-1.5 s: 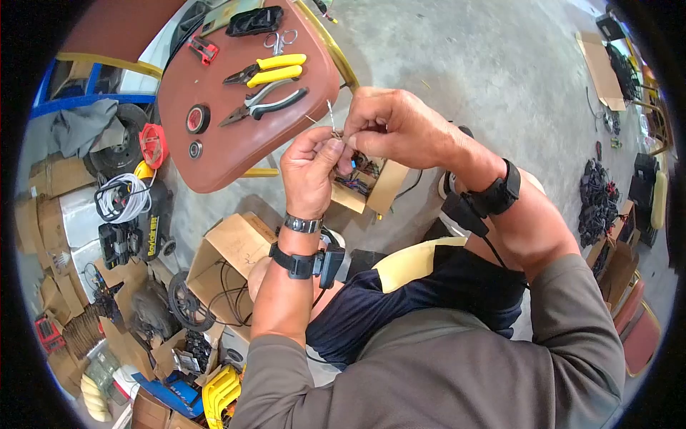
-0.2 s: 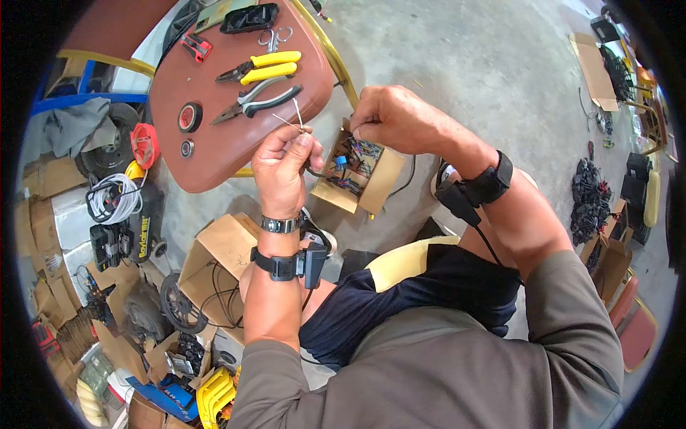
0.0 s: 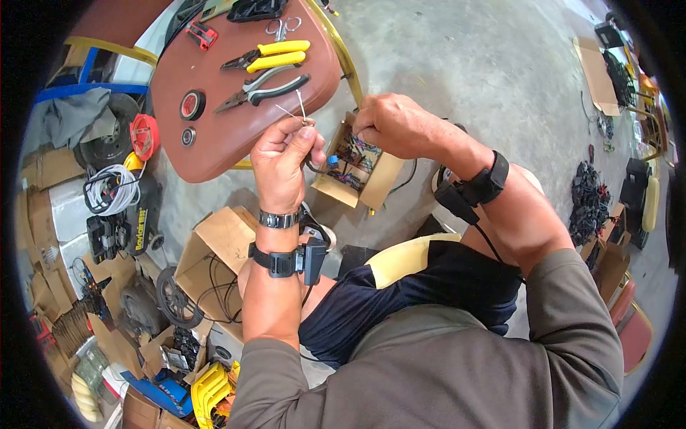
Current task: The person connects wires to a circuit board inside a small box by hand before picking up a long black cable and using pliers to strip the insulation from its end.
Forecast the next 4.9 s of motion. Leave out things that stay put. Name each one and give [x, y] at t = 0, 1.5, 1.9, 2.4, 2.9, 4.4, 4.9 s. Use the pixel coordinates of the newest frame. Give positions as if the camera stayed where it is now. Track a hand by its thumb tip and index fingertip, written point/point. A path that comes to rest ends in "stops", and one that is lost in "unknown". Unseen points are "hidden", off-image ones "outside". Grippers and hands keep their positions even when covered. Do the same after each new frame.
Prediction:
black cable with exposed thin wires: [308, 122] [349, 135] [368, 146] [353, 147] [341, 134] [375, 138] [347, 117]
left hand: [309, 130]/[311, 123] [351, 143]/[352, 139] [373, 152]/[371, 145] [380, 141]/[374, 127] [364, 121]/[355, 118] [378, 144]/[374, 138] [351, 126]/[343, 121]
right hand: [367, 134]/[364, 132] [355, 107]/[356, 115] [366, 118]/[368, 112] [370, 134]/[373, 128] [368, 129]/[366, 123] [387, 111]/[384, 108] [378, 100]/[370, 96]

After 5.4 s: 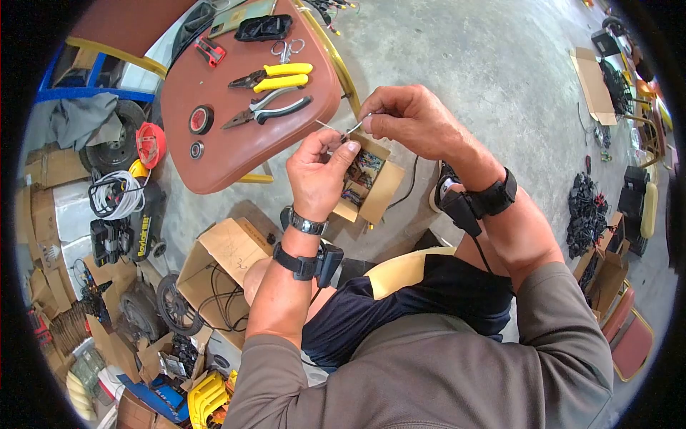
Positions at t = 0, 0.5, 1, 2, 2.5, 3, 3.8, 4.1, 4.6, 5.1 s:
black cable with exposed thin wires: [345, 137] [340, 144] [350, 148] [346, 146] [342, 147] [353, 151] [347, 150] [347, 145] [350, 138] [353, 144]
left hand: [354, 145]/[346, 139] [347, 151]/[339, 137] [358, 152]/[351, 142] [356, 154]/[347, 141] [352, 153]/[344, 141] [365, 156]/[355, 151] [357, 154]/[351, 146] [351, 150]/[351, 145] [352, 146]/[359, 143] [354, 149]/[354, 148]

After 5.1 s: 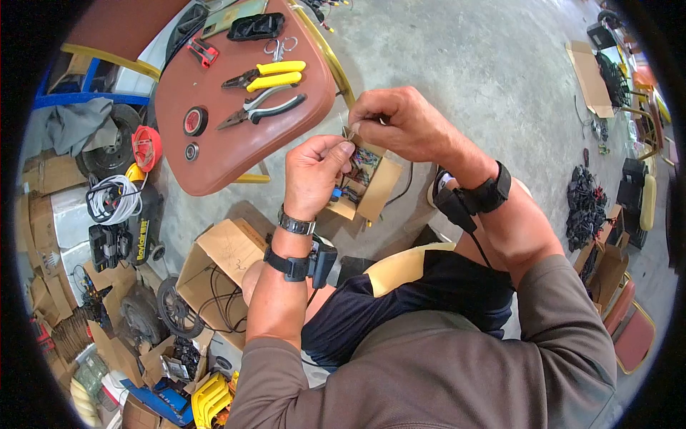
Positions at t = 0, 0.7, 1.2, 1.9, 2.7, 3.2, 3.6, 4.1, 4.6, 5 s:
black cable with exposed thin wires: [348, 140] [354, 146] [359, 156] [340, 147] [335, 139] [352, 144] [361, 155] [322, 135] [316, 137] [323, 135]
left hand: [350, 146]/[350, 145] [354, 153]/[357, 157] [362, 162]/[361, 166] [350, 153]/[345, 142] [335, 147]/[339, 137] [348, 148]/[354, 147] [357, 156]/[364, 160] [320, 139]/[328, 141] [314, 142]/[321, 141] [323, 138]/[325, 133]
right hand: [361, 128]/[360, 124] [369, 125]/[366, 126] [373, 127]/[369, 128] [372, 124]/[367, 126] [363, 117]/[360, 119] [375, 117]/[371, 118] [378, 97]/[375, 98] [377, 132]/[376, 135] [360, 147]/[360, 148] [353, 139]/[349, 136]

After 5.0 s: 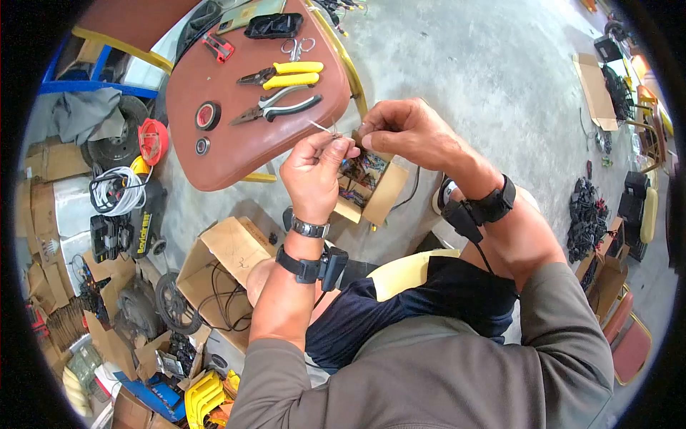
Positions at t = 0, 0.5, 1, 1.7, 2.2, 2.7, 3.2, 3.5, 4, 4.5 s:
black cable with exposed thin wires: [340, 136] [352, 134] [357, 137] [367, 146] [367, 147] [367, 146] [365, 144] [375, 152] [375, 153] [368, 146]
left hand: [340, 139]/[341, 134] [355, 140]/[349, 135] [363, 144]/[357, 139] [370, 153]/[366, 148] [370, 152]/[370, 146] [369, 151]/[369, 146] [368, 147]/[366, 143] [375, 158]/[375, 152] [373, 159]/[373, 154] [368, 153]/[368, 149]
right hand: [369, 142]/[365, 138] [376, 128]/[367, 119] [375, 132]/[370, 127] [376, 127]/[374, 132] [380, 127]/[379, 130] [385, 132]/[384, 132] [380, 146]/[381, 144] [384, 133]/[385, 131] [384, 131]/[384, 130] [380, 139]/[380, 138]

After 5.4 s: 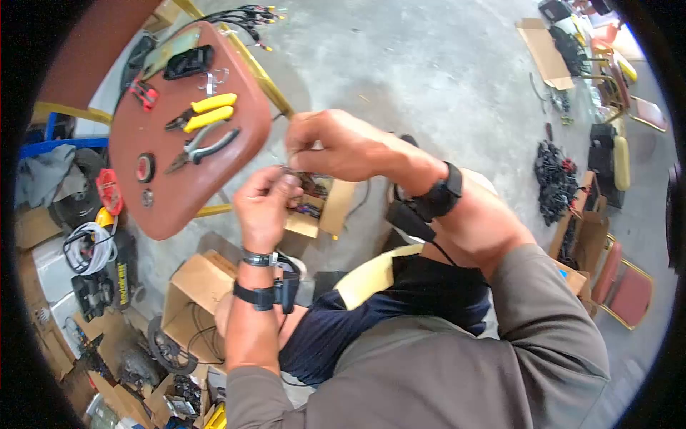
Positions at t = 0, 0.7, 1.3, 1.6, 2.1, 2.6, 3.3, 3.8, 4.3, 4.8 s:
black cable with exposed thin wires: [288, 173] [294, 180] [289, 189] [266, 197] [264, 198] [276, 191] [284, 185] stops
left hand: [289, 176]/[287, 171] [296, 185]/[295, 180] [289, 195]/[289, 189] [267, 204]/[267, 197] [264, 203]/[263, 197] [277, 197]/[278, 191] [285, 190]/[286, 185] [287, 191]/[286, 187] [290, 195]/[289, 189] [288, 197]/[286, 192]
right hand: [298, 162]/[300, 156] [301, 161]/[301, 156] [299, 151]/[303, 146] [303, 172]/[303, 163] [291, 170]/[285, 170] [292, 180]/[290, 178] [297, 172]/[294, 170] [299, 182]/[297, 179] [307, 175]/[301, 171] [300, 181]/[285, 170]

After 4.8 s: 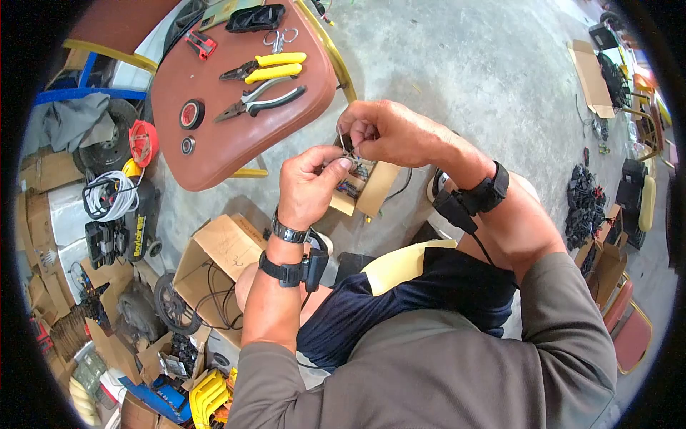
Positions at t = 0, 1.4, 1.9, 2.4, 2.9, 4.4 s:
right hand: [362, 149]/[349, 136] [365, 139]/[338, 105] [364, 144]/[335, 112] [365, 139]/[341, 111] [362, 146]/[346, 115] [367, 143]/[331, 112]

